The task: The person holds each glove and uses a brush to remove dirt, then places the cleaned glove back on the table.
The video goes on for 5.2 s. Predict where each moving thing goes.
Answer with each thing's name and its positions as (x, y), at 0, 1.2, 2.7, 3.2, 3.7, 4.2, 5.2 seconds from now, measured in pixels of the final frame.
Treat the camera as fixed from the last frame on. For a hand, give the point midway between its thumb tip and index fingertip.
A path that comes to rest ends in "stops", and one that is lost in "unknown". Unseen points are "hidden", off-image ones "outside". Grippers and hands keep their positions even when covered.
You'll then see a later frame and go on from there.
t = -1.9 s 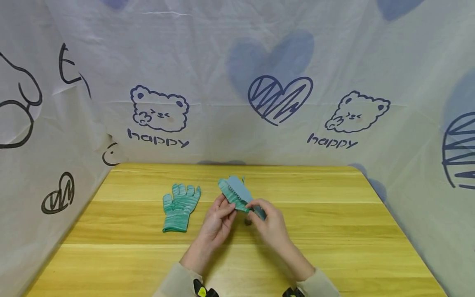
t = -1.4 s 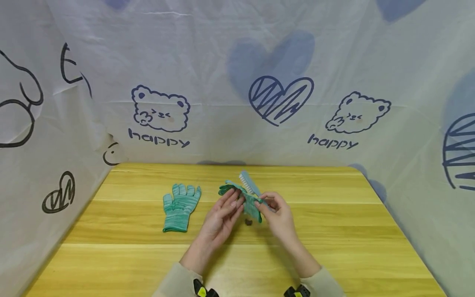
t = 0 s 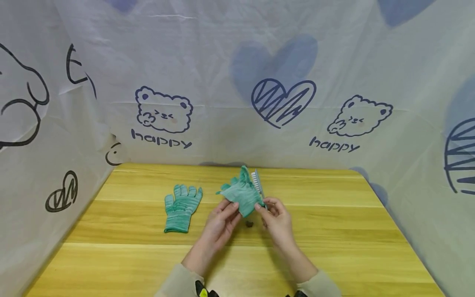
green knit glove: (243, 193) (230, 196) stops
light blue cleaning brush: (260, 193) (248, 197) (259, 194) (246, 202) (244, 204) (252, 199) (251, 199)
left hand: (236, 197) (222, 194) stops
right hand: (256, 201) (250, 199) (258, 195) (249, 202) (246, 205) (254, 199) (252, 200)

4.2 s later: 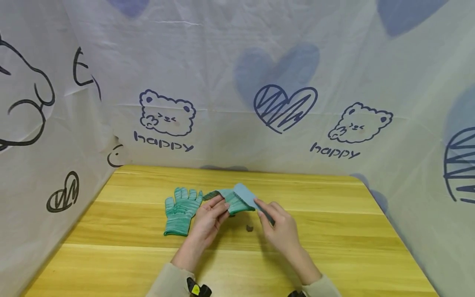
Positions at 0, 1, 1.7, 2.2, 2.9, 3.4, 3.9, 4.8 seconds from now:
green knit glove: (233, 203) (233, 203) (234, 203) (231, 203) (232, 203) (234, 203) (229, 198) (180, 194)
light blue cleaning brush: (253, 203) (252, 203) (263, 198) (249, 204) (250, 204) (258, 199) (267, 195) (312, 217)
left hand: (224, 198) (225, 199) (224, 199) (223, 198) (224, 198) (223, 199) (218, 193) (170, 188)
right hand: (254, 203) (253, 204) (261, 199) (251, 206) (252, 205) (258, 200) (266, 197) (307, 213)

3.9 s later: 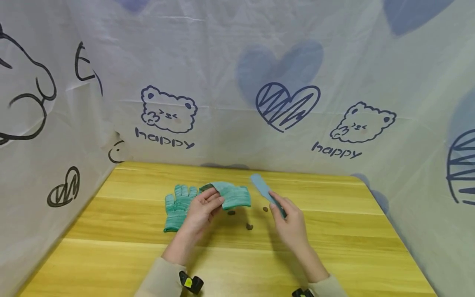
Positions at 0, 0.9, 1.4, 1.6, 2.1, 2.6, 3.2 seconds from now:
green knit glove: (229, 196) (181, 191) (157, 194) (152, 197) (144, 208) (138, 213) (139, 211)
light blue cleaning brush: (268, 194) (312, 216) (312, 222) (313, 223) (313, 222) (313, 222) (315, 226)
left hand: (218, 191) (170, 185) (150, 187) (146, 190) (136, 201) (130, 214) (135, 207)
right hand: (267, 196) (307, 212) (308, 220) (308, 221) stops

